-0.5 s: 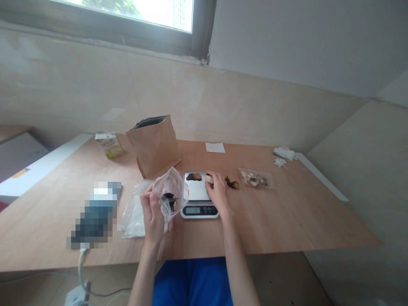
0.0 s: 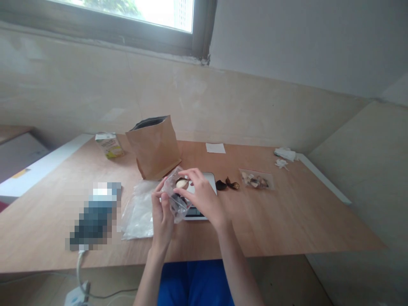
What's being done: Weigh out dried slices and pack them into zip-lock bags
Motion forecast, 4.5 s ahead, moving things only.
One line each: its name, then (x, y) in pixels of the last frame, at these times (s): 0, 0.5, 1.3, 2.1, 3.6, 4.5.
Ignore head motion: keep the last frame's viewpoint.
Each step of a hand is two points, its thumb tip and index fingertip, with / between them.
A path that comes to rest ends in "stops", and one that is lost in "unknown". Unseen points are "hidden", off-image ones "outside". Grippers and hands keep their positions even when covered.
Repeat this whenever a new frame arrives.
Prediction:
clear zip-lock bag with red seal: (176, 196) (172, 193) (176, 195) (194, 192) (198, 207) (197, 208)
pale dried slice with dark rim: (182, 184) (175, 187) (175, 186) hidden hidden hidden
brown oval dried slice: (194, 178) (193, 178) (185, 194) hidden hidden hidden
left hand: (165, 194)/(168, 187) (157, 189)/(164, 184) (158, 191)/(164, 190) unknown
right hand: (177, 188)/(178, 176) (194, 181)/(189, 175) (192, 183)/(189, 178) (203, 196)/(201, 182) (222, 197)/(224, 190) (224, 193)/(220, 197)

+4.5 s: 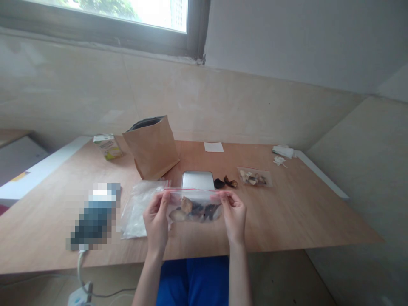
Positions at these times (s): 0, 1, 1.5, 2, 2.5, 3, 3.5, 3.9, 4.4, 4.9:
left hand: (168, 193)/(174, 193) (166, 192)/(171, 196) (177, 194)/(179, 197) (176, 194)/(179, 197) (176, 195)/(178, 194) (181, 198)/(181, 196) (181, 199)/(180, 198) (181, 202)/(181, 198) (184, 201)/(184, 203) (188, 203)/(186, 203)
right hand: (221, 190)/(217, 195) (224, 191)/(215, 194) (218, 191)/(212, 193) (217, 192)/(212, 195) (219, 192)/(211, 197) (209, 195)/(204, 198) (209, 196)/(206, 200) (204, 200)/(202, 199) (201, 201)/(200, 204) (199, 202)/(197, 203)

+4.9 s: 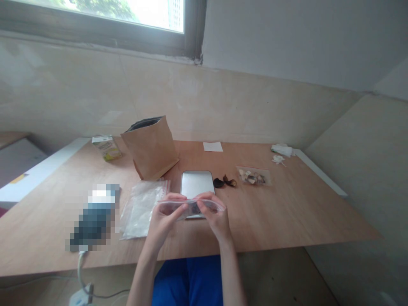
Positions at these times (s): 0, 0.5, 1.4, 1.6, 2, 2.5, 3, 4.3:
clear zip-lock bag with red seal: (192, 207) (191, 208) (192, 206) (192, 206) (192, 206) (215, 204) (263, 193) (263, 193)
brown paper pouch with red label: (150, 148) (150, 148) (150, 148) (150, 148) (150, 148) (150, 148) (150, 148) (165, 163)
dark rounded dried slice: (218, 183) (218, 183) (218, 183) (218, 183) (218, 183) (218, 183) (218, 183) (193, 176)
left hand: (187, 203)/(186, 202) (188, 203)/(188, 206) (190, 201)/(191, 201) (188, 200)/(191, 201) (173, 191)/(186, 197) (172, 190)/(193, 193) (146, 178)/(134, 171) (148, 178)/(150, 170)
right hand: (198, 201)/(196, 202) (196, 201)/(194, 205) (195, 198)/(194, 201) (197, 199)/(194, 203) (217, 191)/(203, 194) (246, 183)/(231, 187) (273, 172)/(281, 174) (202, 180)/(194, 178)

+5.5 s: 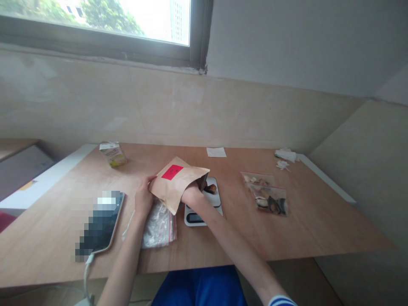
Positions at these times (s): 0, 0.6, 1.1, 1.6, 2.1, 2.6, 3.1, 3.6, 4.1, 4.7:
brown paper pouch with red label: (177, 183) (177, 182) (172, 179) (172, 179) (172, 178) (163, 160) (160, 158) stops
dark oval dried slice: hidden hidden hidden hidden (184, 186) (195, 196) (200, 199) (196, 196) stops
dark dried slice with tan underside: hidden hidden hidden hidden hidden hidden hidden (211, 196) (212, 197) (204, 202)

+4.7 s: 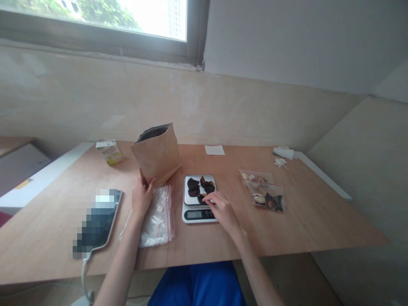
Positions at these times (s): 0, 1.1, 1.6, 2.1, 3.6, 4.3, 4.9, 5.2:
brown paper pouch with red label: (157, 156) (164, 164) (170, 174) (169, 175) (158, 155) stops
dark angular dried slice: hidden hidden hidden hidden (202, 194) (221, 198) (217, 197) (212, 195)
left hand: (155, 178)/(150, 178) (154, 184)/(151, 175) (153, 186)/(153, 176) (154, 187)/(152, 176) (153, 179)/(149, 180) (143, 179)/(137, 175) (193, 197)/(195, 187) (195, 200)/(196, 192)
right hand: (207, 199)/(202, 203) (167, 151)/(165, 158) unknown

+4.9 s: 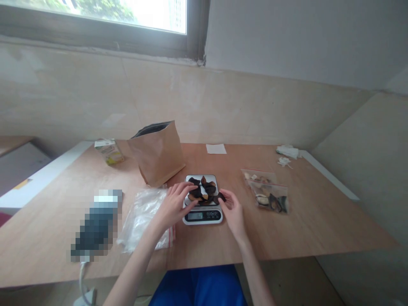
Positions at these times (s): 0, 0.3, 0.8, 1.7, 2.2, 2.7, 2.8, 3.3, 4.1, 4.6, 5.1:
dark dried slice with tan underside: (204, 202) (204, 202) (204, 202) (204, 202) (204, 202) (204, 202) (204, 202) (204, 200) (175, 216) (221, 224) (237, 195)
thin tan dried slice: (196, 196) (195, 198) (193, 200) (232, 195) (219, 186) (240, 200) (237, 201) (222, 205) (197, 197) stops
left hand: (194, 199)/(196, 188) (196, 201)/(197, 193) (189, 207)/(191, 206) (170, 214)/(162, 217) (170, 216)/(164, 223) (171, 209)/(169, 209) (184, 207)/(183, 201) (200, 206)/(203, 202) (175, 228)/(173, 217) (194, 240)/(197, 226) (171, 212)/(162, 210)
right hand: (220, 198)/(221, 191) (216, 196)/(217, 187) (224, 206)/(219, 202) (232, 194)/(235, 193) (225, 190)/(226, 188) (241, 196)/(239, 193) (239, 197)/(236, 194) (225, 201)/(229, 194) (198, 216)/(190, 210) (222, 224)/(220, 218) (237, 197)/(234, 194)

